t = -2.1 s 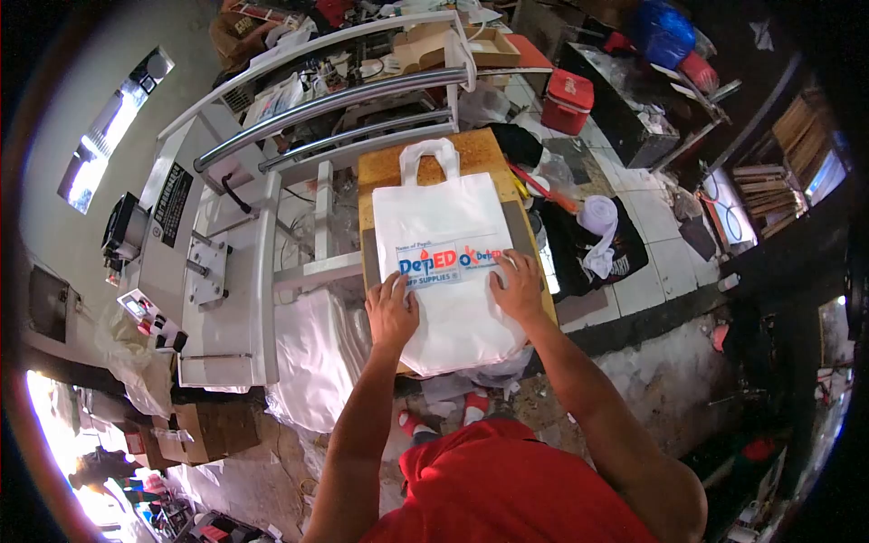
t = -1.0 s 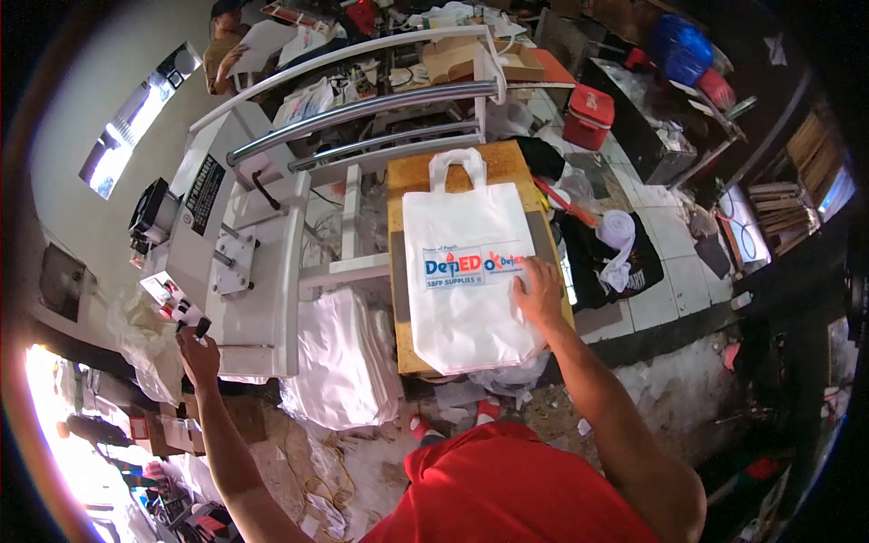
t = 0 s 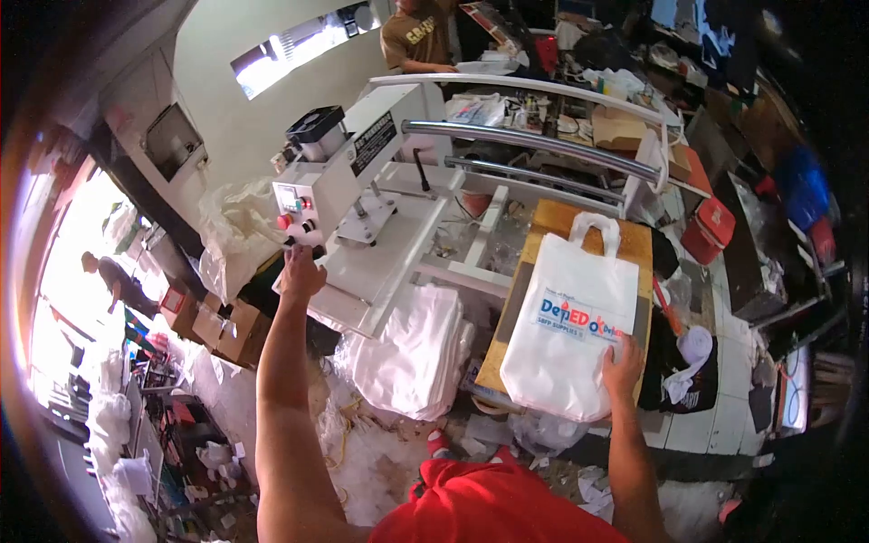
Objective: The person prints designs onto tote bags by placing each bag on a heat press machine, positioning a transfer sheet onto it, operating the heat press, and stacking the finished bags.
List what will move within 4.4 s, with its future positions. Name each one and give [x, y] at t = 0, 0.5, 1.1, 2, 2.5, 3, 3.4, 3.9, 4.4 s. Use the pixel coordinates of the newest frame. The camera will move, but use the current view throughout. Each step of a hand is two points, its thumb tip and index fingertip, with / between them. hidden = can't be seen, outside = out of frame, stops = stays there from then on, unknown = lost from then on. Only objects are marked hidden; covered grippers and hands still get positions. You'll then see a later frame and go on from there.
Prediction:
white heat press head with control panel: [356, 208] [358, 210] [363, 205] [495, 248] [589, 276] [598, 283] [614, 280] stops
white tote bag: [405, 350] [405, 350] [405, 350] [405, 350] [405, 350] [405, 350] [417, 351] [386, 392] [373, 414]
left hand: [319, 264]/[308, 247] [321, 267]/[311, 248] [323, 269]/[312, 250] [493, 322]/[482, 318] [530, 360]/[541, 348] [378, 350]/[367, 336] [373, 346]/[366, 336] [344, 376]/[337, 353] [315, 373]/[317, 331]
right hand: [611, 346]/[624, 331] [612, 347]/[625, 330] [613, 345]/[625, 331] [619, 345]/[634, 329] [543, 357]/[561, 334] [563, 336]/[577, 350] [582, 345]/[597, 343] [485, 404]/[504, 399] [380, 429]/[417, 416]

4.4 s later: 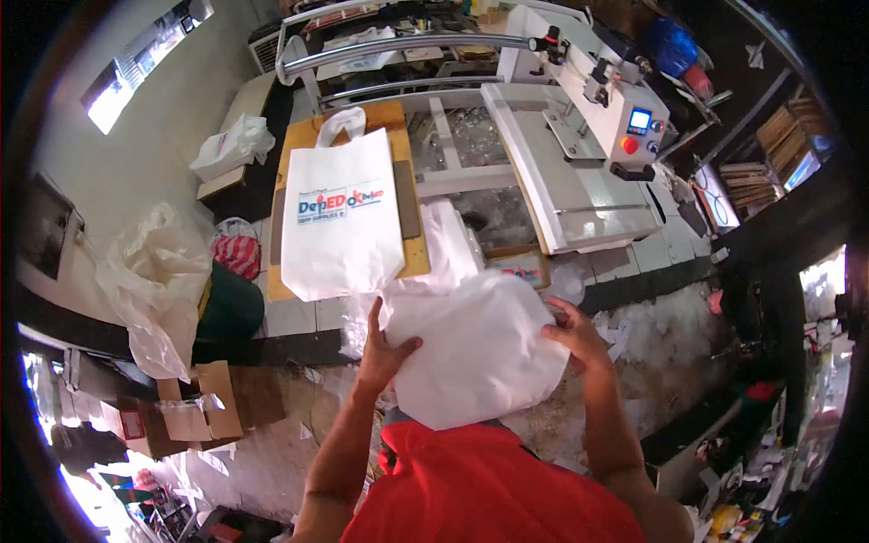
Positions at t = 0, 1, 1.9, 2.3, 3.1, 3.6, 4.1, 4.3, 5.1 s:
white tote bag: [475, 349] [475, 316] [334, 213] [335, 214] [343, 215] stops
DepED logo transfer sheet: [521, 276] [521, 276] [521, 276] [521, 276] [521, 276] [521, 276] [508, 270] [509, 265] [355, 225]
left hand: [421, 339]/[378, 297] [408, 322]/[414, 308] [286, 244]/[284, 227] [283, 261]/[273, 247] [286, 267]/[280, 256] [335, 435]/[328, 431] [388, 438]/[381, 437] [391, 419]/[384, 417] [320, 243]/[315, 230]
right hand: [542, 329]/[548, 300] [524, 273]/[551, 232] [379, 237]/[384, 218] [383, 252]/[401, 234] [395, 241]/[411, 226] [516, 283]/[519, 271] [514, 264]/[512, 252] [521, 259]/[519, 249] [408, 200]/[414, 180]

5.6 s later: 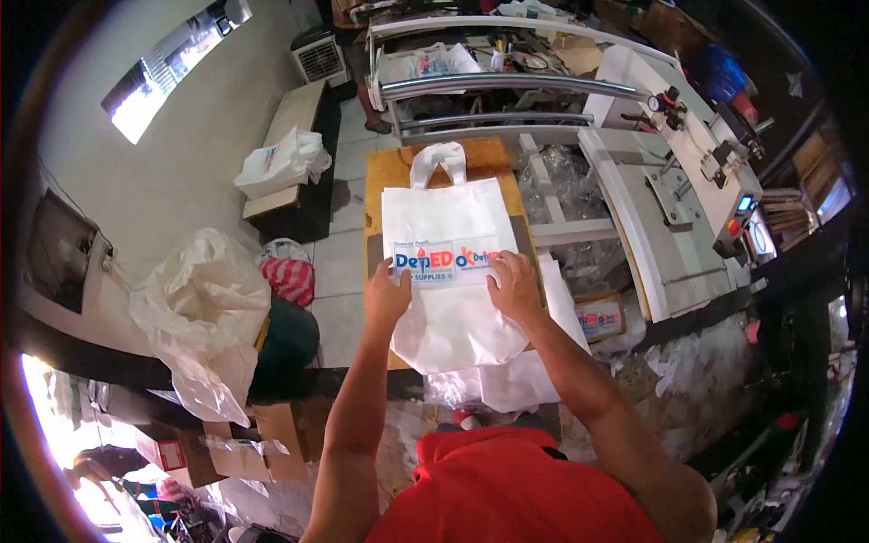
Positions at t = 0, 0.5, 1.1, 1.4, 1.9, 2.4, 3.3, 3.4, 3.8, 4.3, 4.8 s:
white heat press head with control panel: [686, 197] [686, 197] [686, 197] [686, 197] [686, 197] [688, 190] [613, 192] [583, 198] [503, 207] [445, 216] [445, 216]
white tote bag: [523, 373] [523, 373] [523, 373] [523, 373] [523, 373] [523, 373] [523, 373] [523, 373] [523, 373] [523, 373] [518, 346]
left hand: [403, 270]/[392, 259] [410, 294]/[406, 279] [407, 294]/[404, 278] [407, 294]/[402, 278] [406, 293]/[399, 275] [401, 292]/[393, 275] [400, 295]/[393, 280] [398, 295]/[392, 279] [357, 297]/[361, 288] [374, 458]/[374, 461] [504, 454]/[493, 450]
right hand: [490, 276]/[492, 258] [493, 276]/[500, 257] [492, 274]/[501, 254] [493, 275]/[502, 253] [606, 253]/[616, 242] [714, 250]/[727, 238] [621, 269]/[633, 271] [596, 274]/[610, 279] [497, 303]/[506, 290] [602, 288]/[599, 277] [560, 342]/[570, 340]

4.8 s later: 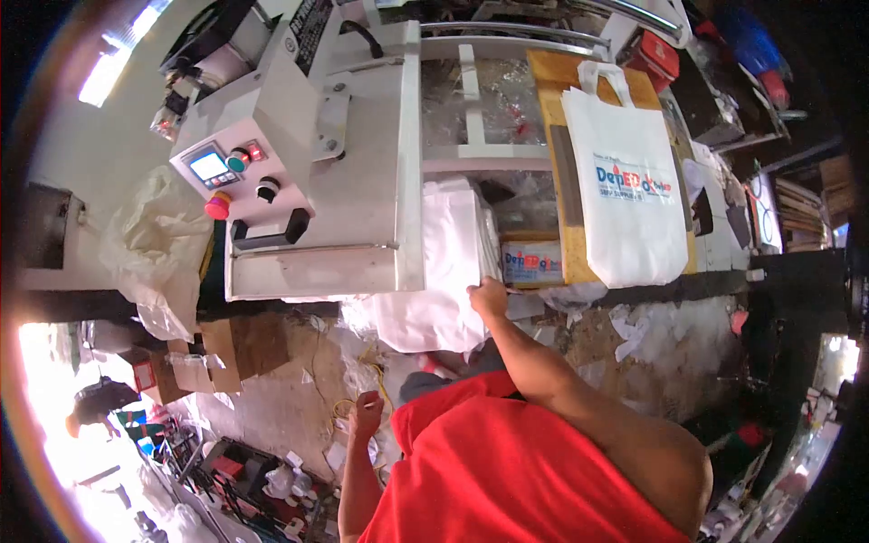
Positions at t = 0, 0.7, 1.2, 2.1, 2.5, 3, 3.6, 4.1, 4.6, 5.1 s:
white tote bag: [437, 278] [510, 466] hidden [633, 193] [624, 192] stops
DepED logo transfer sheet: [532, 263] [532, 263] [532, 263] [532, 263] [532, 263] [532, 263] [526, 262] [530, 257] [552, 309] [609, 320]
left hand: [380, 396]/[374, 389] [444, 465]/[405, 400] unknown
right hand: [466, 283]/[482, 283] [589, 375]/[597, 333] unknown

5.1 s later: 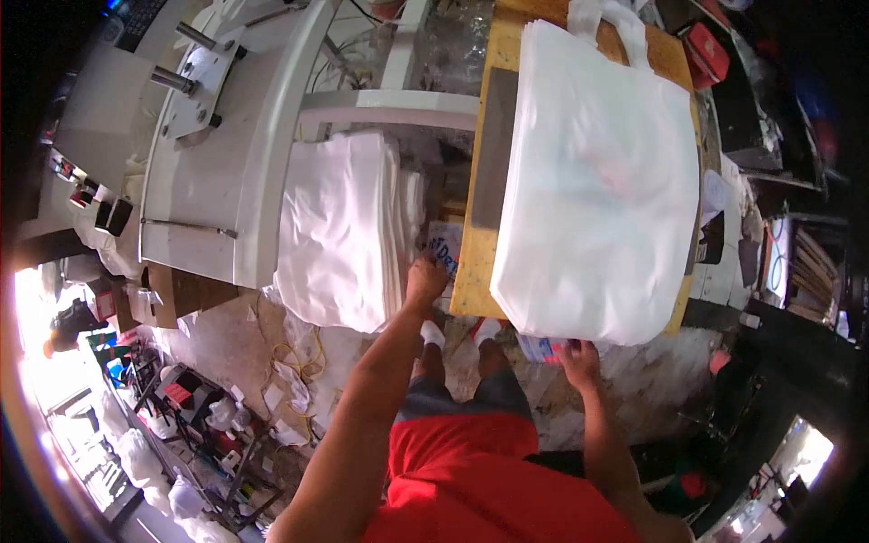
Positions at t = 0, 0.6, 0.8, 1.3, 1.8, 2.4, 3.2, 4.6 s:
DepED logo transfer sheet: [543, 349] [541, 416] [565, 411] [587, 170] [646, 199] [630, 189] [632, 183] [640, 186]
left hand: [442, 263]/[439, 257] [498, 381]/[501, 367] [533, 391]/[534, 375] [548, 149]/[545, 127] [573, 151]/[567, 123] [575, 189]/[573, 159] [565, 184]/[561, 156] [98, 264]/[81, 248]
right hand: [560, 343]/[567, 331] [556, 400]/[559, 389] [595, 411]/[600, 370] [732, 245]/[751, 236] [656, 245]/[670, 221] [660, 223]/[674, 198] [669, 222]/[685, 199] [662, 216]/[679, 193]

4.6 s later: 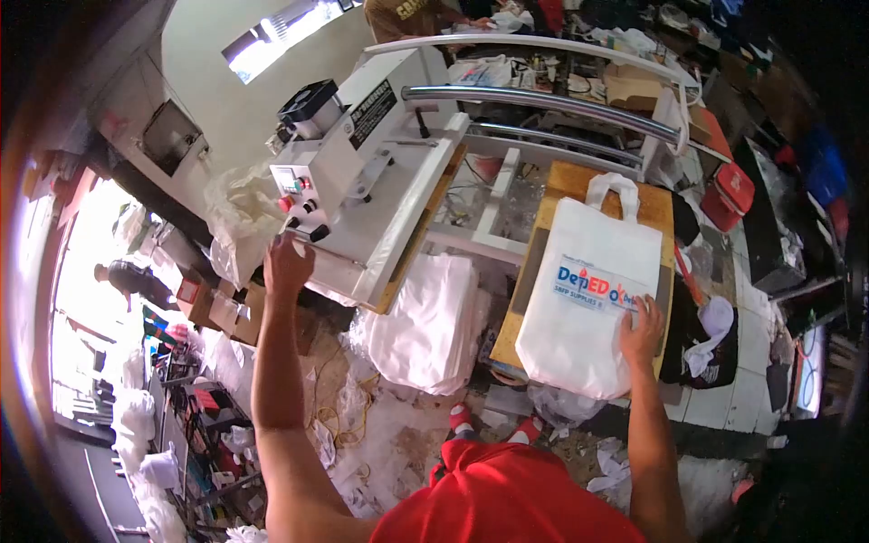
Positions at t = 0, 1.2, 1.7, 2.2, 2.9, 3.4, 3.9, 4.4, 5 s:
white heat press head with control panel: [353, 183] [443, 194] [548, 235] [615, 253] [582, 232] [572, 234] [538, 271] stops
white tote bag: [418, 322] [418, 322] [418, 322] [418, 322] [418, 322] [418, 316] [344, 386] [208, 184] [341, 230]
left hand: [306, 243]/[294, 229] [424, 270]/[413, 258] [562, 320]/[555, 302] [625, 349]/[628, 331] [387, 341]/[383, 335] [375, 326]/[363, 320] [324, 370]/[326, 337] [157, 191]/[146, 182] [312, 240]/[316, 225]
right hand: [629, 312]/[639, 295] [631, 313]/[642, 297] [644, 309]/[655, 293] [692, 341]/[694, 329] [608, 307]/[613, 316] [623, 307]/[633, 313] [396, 418]/[418, 403] [169, 252]/[148, 225] [362, 277]/[370, 263]

